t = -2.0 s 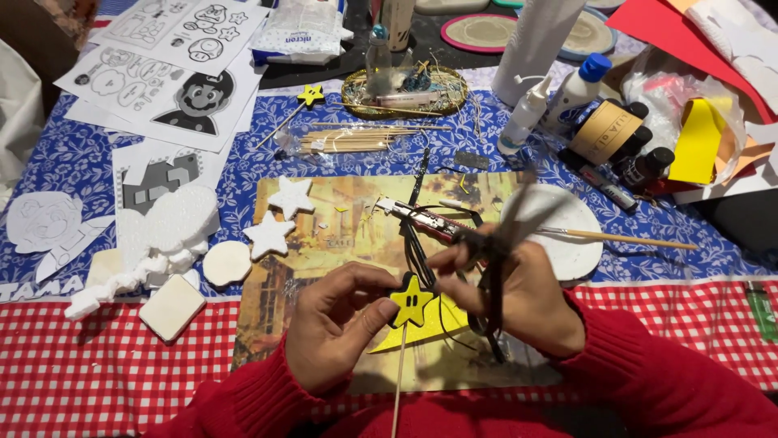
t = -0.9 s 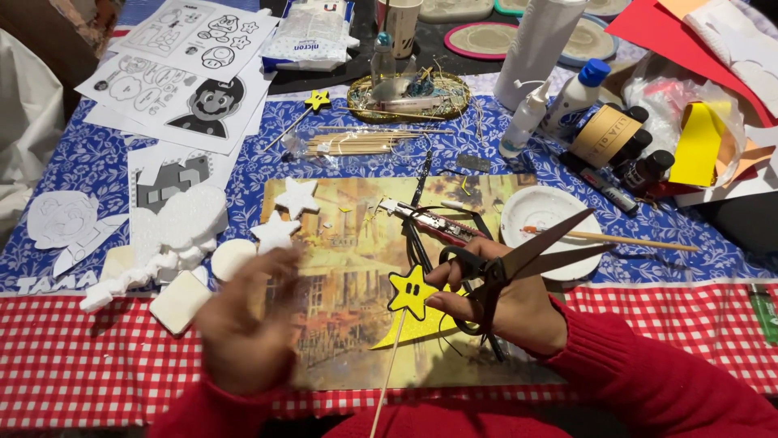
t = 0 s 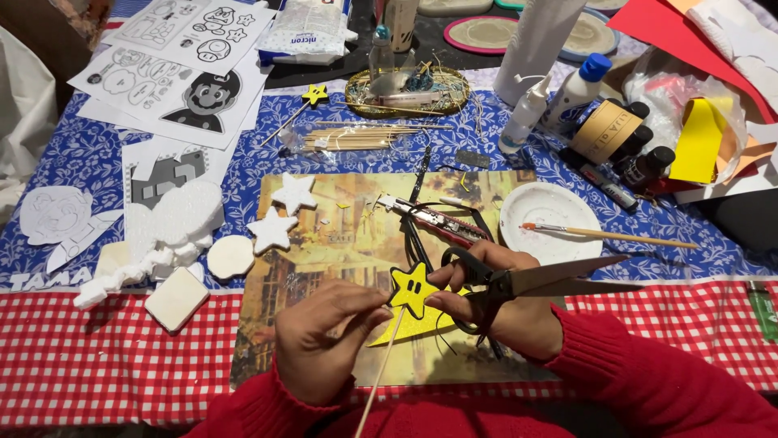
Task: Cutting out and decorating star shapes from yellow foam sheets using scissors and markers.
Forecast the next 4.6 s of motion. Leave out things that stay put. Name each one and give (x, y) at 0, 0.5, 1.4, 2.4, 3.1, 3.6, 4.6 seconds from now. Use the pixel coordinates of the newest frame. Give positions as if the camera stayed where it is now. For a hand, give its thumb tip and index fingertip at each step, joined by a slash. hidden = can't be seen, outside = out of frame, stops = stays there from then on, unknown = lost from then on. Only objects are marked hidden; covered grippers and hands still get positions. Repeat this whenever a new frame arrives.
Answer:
black-handled scissors: (501, 285) (502, 288) (502, 333) (504, 295) (453, 232) (444, 192) (567, 238)
yellow star on a wooden stick: (412, 290) (412, 291) (409, 290) (406, 280) (368, 253) (356, 253) (356, 253)
left hand: (383, 312)/(382, 297) (385, 315)/(385, 301) (389, 309)/(382, 292) (386, 295)/(388, 283) (358, 288)/(363, 289) (357, 311)/(342, 289) (379, 231)/(385, 204)
right hand: (437, 300)/(459, 285) (437, 301)/(458, 286) (436, 301)/(452, 287) (437, 289)/(454, 275) (424, 230)/(443, 222) (412, 220)/(437, 211) (526, 270)/(539, 235)

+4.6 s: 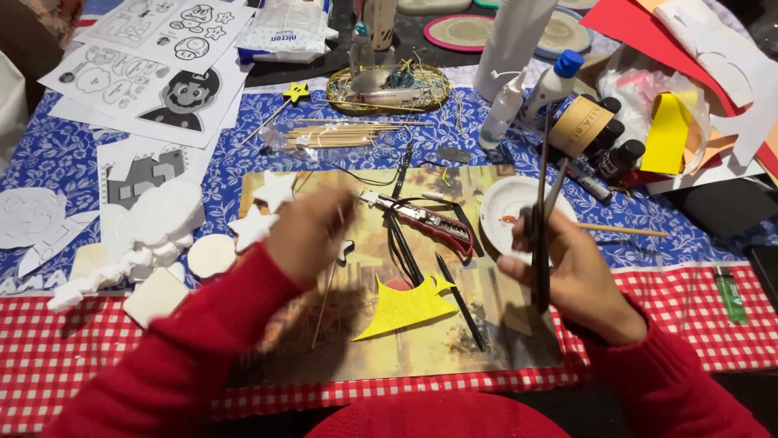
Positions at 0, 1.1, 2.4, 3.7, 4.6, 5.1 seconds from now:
black-handled scissors: (540, 231) (470, 181) (412, 280) (425, 260) (417, 258) (415, 259)
yellow foam sheet piece: (406, 308) (392, 234) (332, 161) (403, 220) (391, 218) (388, 221)
left hand: (359, 227)/(365, 199) (364, 242)/(351, 205) (318, 175)/(310, 173) (387, 240)/(382, 241) (377, 232)/(375, 227) (378, 235)/(376, 232)
right hand: (501, 263)/(513, 229) (428, 233)/(435, 228) (432, 319)/(401, 295) (439, 304)/(421, 298) (426, 313)/(411, 297) (427, 312)/(403, 293)

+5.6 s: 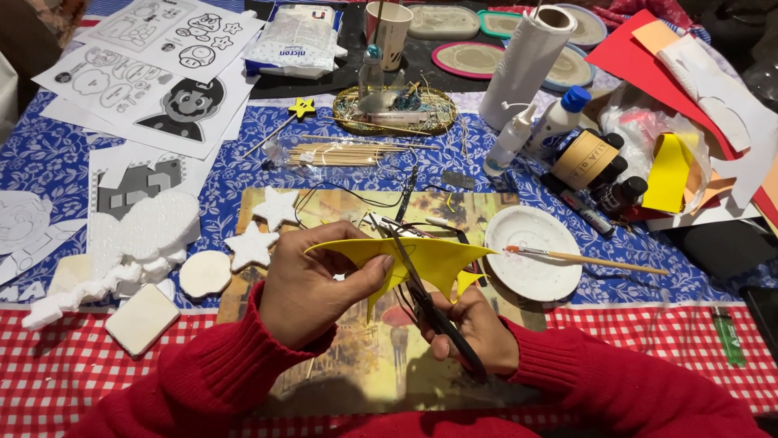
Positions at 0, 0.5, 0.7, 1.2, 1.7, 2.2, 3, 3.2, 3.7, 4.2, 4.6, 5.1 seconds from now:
black-handled scissors: (421, 292) (420, 292) (420, 292) (421, 290) (430, 295) (430, 296) (435, 299) (437, 299) (435, 300) (431, 296) stops
yellow foam sheet piece: (404, 259) (403, 257) (403, 256) (403, 255) (413, 260) (413, 263) (424, 260) (427, 259) (425, 259) (417, 263) stops
left hand: (385, 264)/(385, 261) (385, 262)/(384, 261) (387, 261)/(384, 261) (387, 261)/(383, 262) (397, 271)/(395, 271) (400, 276)/(398, 275) (409, 281)/(407, 286) (411, 281)/(410, 287) (412, 282)/(411, 288) (399, 270)/(401, 270) stops
right hand: (436, 351)/(418, 326) (422, 346)/(428, 334) (421, 337)/(416, 326) (421, 342)/(435, 338) (450, 347)/(436, 347) (451, 346)/(435, 343) (441, 348)/(423, 351) (436, 346)/(423, 348) (428, 341)/(424, 341) (435, 340)/(427, 345) (440, 338)/(433, 346) (436, 337)/(426, 334)

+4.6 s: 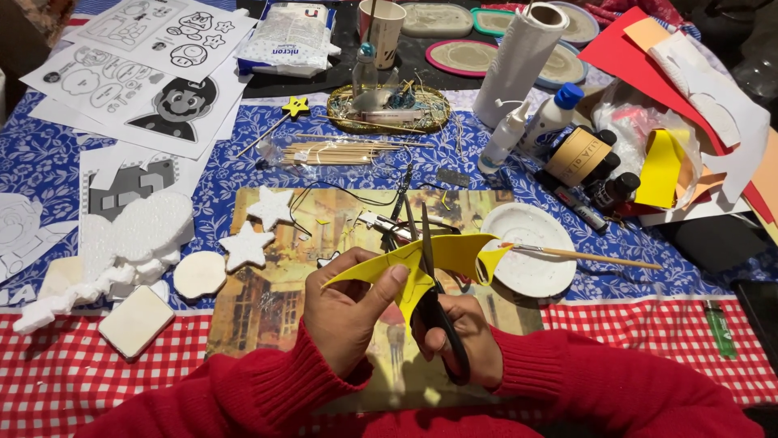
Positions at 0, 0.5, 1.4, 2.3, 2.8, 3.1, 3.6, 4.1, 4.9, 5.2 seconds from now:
black-handled scissors: (430, 292) (430, 289) (426, 287) (417, 287) (448, 288) (442, 293) (427, 287) stops
yellow foam sheet piece: (413, 263) (411, 265) (400, 258) (379, 231) (352, 214) (364, 227) (382, 247) stops
left hand: (397, 272)/(397, 271) (394, 270)/(394, 267) (384, 259)/(390, 245) (368, 239)/(376, 231) (357, 233)/(355, 219) (370, 251)/(376, 242) (384, 264)/(387, 259) (383, 264)/(385, 261) (380, 262)/(387, 253) (379, 262)/(387, 254)
right hand: (436, 336)/(429, 343) (432, 335)/(423, 332) (421, 329)/(431, 335) (452, 331)/(426, 353) (486, 327)/(457, 346) (458, 342)/(459, 328) (447, 331)/(432, 327) (446, 334)/(433, 328) (434, 328)/(447, 327) (435, 325)/(448, 327)

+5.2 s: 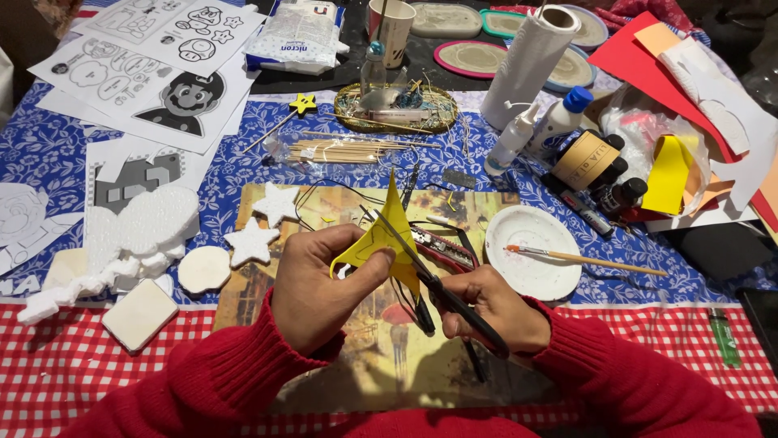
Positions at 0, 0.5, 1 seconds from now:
right hand: (440, 324)/(453, 326) (441, 327)/(459, 325) (439, 325)/(435, 329)

